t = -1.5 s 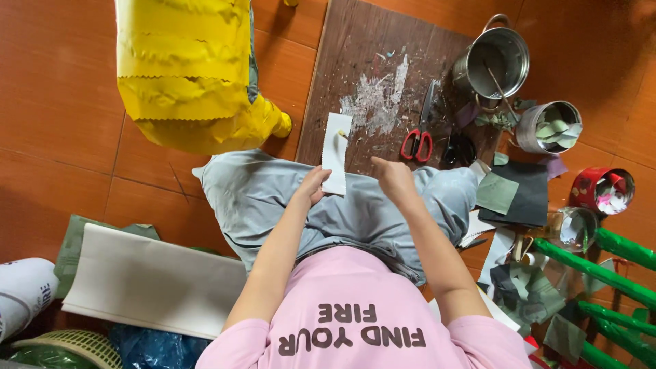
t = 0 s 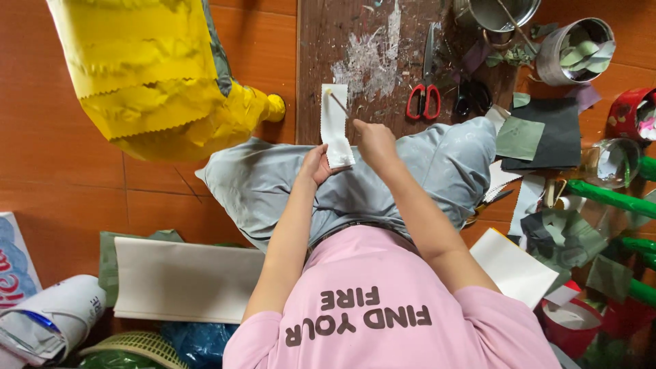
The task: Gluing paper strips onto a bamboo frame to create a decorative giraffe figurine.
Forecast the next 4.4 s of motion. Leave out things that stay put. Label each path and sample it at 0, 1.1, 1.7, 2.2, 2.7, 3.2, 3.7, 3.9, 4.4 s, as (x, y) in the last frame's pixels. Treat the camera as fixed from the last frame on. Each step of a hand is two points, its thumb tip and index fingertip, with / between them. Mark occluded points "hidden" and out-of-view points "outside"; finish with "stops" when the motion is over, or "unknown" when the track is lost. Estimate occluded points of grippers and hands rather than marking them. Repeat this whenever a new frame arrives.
bamboo giraffe figurine with yellow paper: (144, 56) (144, 56) (144, 56) (144, 56) (144, 56) outside outside outside outside
yellow paper strip with white back: (335, 126) (349, 113) (338, 119) (306, 118) outside outside outside outside outside
wooden glue stick: (343, 109) (487, 45) stops
left hand: (327, 143)/(342, 142) (331, 109)/(348, 103) (323, 112)/(337, 103) (300, 116)/(296, 104) outside outside outside outside outside
right hand: (365, 135)/(355, 122) (418, 97)/(409, 83) (361, 144)/(350, 134) (313, 123)/(303, 92) outside outside outside outside outside

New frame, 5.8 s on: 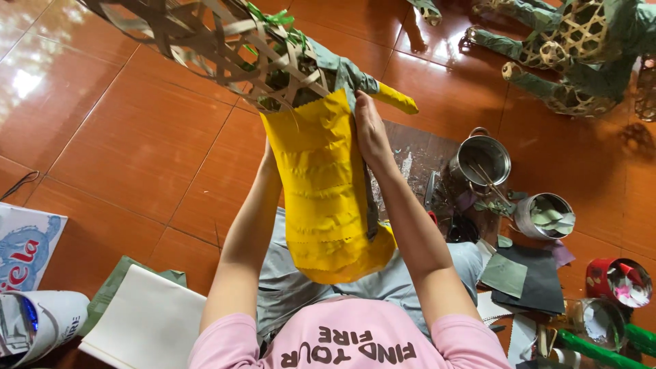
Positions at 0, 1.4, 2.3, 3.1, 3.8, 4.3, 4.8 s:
bamboo giraffe figurine with yellow paper: (308, 128) (301, 70) (256, 89) (232, 90) (244, 114) (216, 121) (216, 121)
left hand: (221, 101)/(255, 95) (243, 153)/(248, 147) (246, 169)/(235, 158) (249, 182)/(227, 166) (235, 171)/(224, 149) (235, 213)/(221, 201) (313, 213)/(310, 206)
right hand: (361, 101)/(357, 90) (285, 24)/(289, 9) (290, 154)/(288, 138) outside (278, 84)/(282, 86) (352, 163)/(351, 164) (467, 237)/(464, 233)

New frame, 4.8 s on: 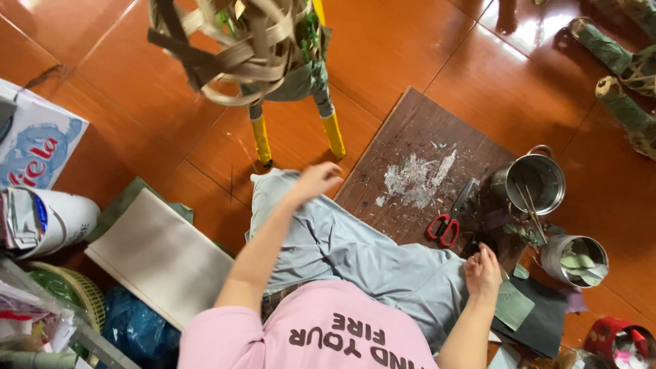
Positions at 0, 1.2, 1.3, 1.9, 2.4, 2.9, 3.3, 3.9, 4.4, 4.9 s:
stack of white-backed yellow paper strips: hidden hidden hidden hidden hidden (471, 308) (478, 317) (513, 347) (444, 201) (339, 216)
left hand: (341, 181)/(339, 173) (364, 105)/(329, 62) (368, 109)/(339, 62) (375, 144)/(360, 108) (371, 207)/(377, 189) (366, 215)/(373, 202) (372, 220)/(379, 207) (367, 225)/(374, 211) (384, 215)/(392, 214) (340, 192)/(356, 202)
right hand: (487, 249)/(485, 244) (499, 258)/(495, 250) (499, 258)/(496, 250) (502, 260)/(499, 252) (514, 315)/(520, 312) (468, 333)/(472, 329) (455, 317)/(465, 317) (527, 366)/(530, 364) (425, 238)/(425, 232) (345, 255)/(342, 250)

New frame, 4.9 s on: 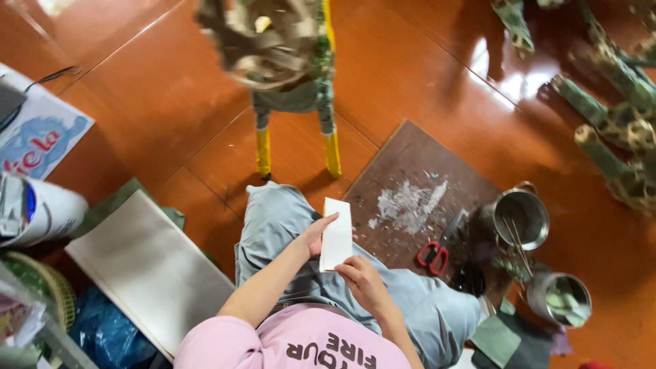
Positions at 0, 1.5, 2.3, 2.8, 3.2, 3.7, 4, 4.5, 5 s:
red-handled scissors: (441, 245) (442, 249) (442, 237) (407, 238) (400, 239) (407, 242) (403, 239) (432, 222) (426, 225)
stack of white-backed yellow paper strips: (336, 235) (339, 236) (348, 225) (352, 200) (354, 190) (359, 193) (362, 207) (358, 210) (378, 200)
left hand: (338, 211)/(353, 223) (336, 199)/(356, 204) (343, 191)/(364, 196) (345, 179)/(351, 175) (349, 176)/(352, 160) (349, 188)/(361, 167) (354, 204)/(374, 187) (360, 204)/(373, 187) (359, 202)/(368, 212)
right hand: (340, 273)/(337, 268) (425, 265)/(446, 249) (436, 250)/(441, 236) (405, 264)/(402, 243) (409, 262)/(387, 241) (426, 264)/(389, 247) (430, 257)/(386, 250) (416, 244)/(410, 226) (403, 228)/(419, 218)

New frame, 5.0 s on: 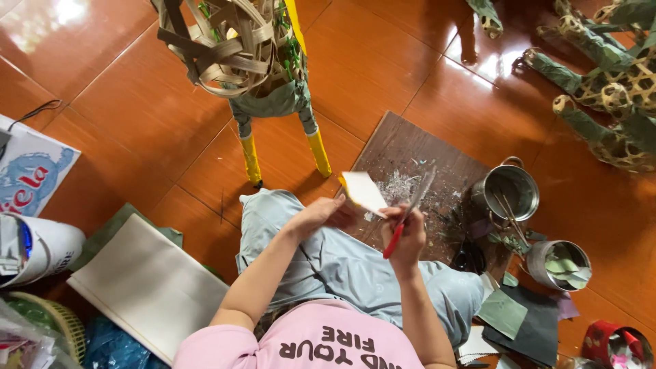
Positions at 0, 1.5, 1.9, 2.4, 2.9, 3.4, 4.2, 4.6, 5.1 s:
wooden glue stick: (512, 219) (512, 219) (512, 219) (512, 219) (512, 219) (515, 206) (480, 202) (393, 209) (374, 213)
red-handled scissors: (408, 212) (382, 227) (448, 212) (452, 225) stops
stack of white-backed yellow paper strips: (362, 193) (354, 200) (334, 202) (364, 235) (409, 221) (414, 223) stops
yellow paper strip with white back: hidden hidden hidden hidden hidden hidden (357, 210) (360, 203) (360, 195)
left hand: (343, 196)/(355, 205) (351, 210)/(360, 209) (340, 186)/(345, 186) (373, 217)/(377, 229) (383, 229)/(385, 226) (385, 226)/(384, 221) (344, 225)/(344, 223) (348, 223)/(347, 222) (351, 219)/(356, 218)
right hand: (388, 217)/(402, 205) (400, 244)/(371, 239) (436, 214)/(437, 216) (390, 215)/(374, 195) (475, 199)/(471, 189) (516, 224)/(517, 223) (467, 223)/(453, 219) (403, 230)/(403, 220) (387, 240)/(382, 231)

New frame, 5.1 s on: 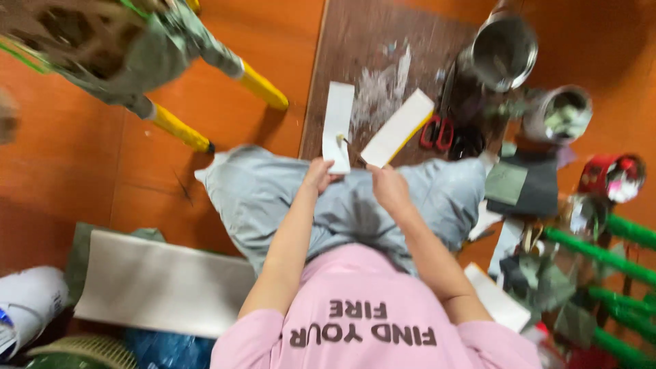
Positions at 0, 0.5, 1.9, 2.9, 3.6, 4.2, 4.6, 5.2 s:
wooden glue stick: (355, 152) (357, 185) (489, 83) (508, 121) stops
yellow paper strip with white back: (337, 127) (343, 121) (345, 138) (181, 108) (193, 78) (189, 81) (184, 78) (186, 65)
left hand: (336, 157)/(341, 154) (335, 151)/(343, 152) (333, 168)/(332, 163) (93, 133)/(107, 125) (105, 72)/(107, 69) (77, 77)/(99, 65) (77, 66)/(103, 59) (84, 38)/(81, 32)
right hand: (378, 173)/(370, 164) (382, 214)/(373, 200) (462, 113)/(461, 106) (243, 61)/(232, 50) (214, 22)/(210, 33) (203, 16)/(204, 32) (199, 17)/(200, 34) (197, 3)/outside

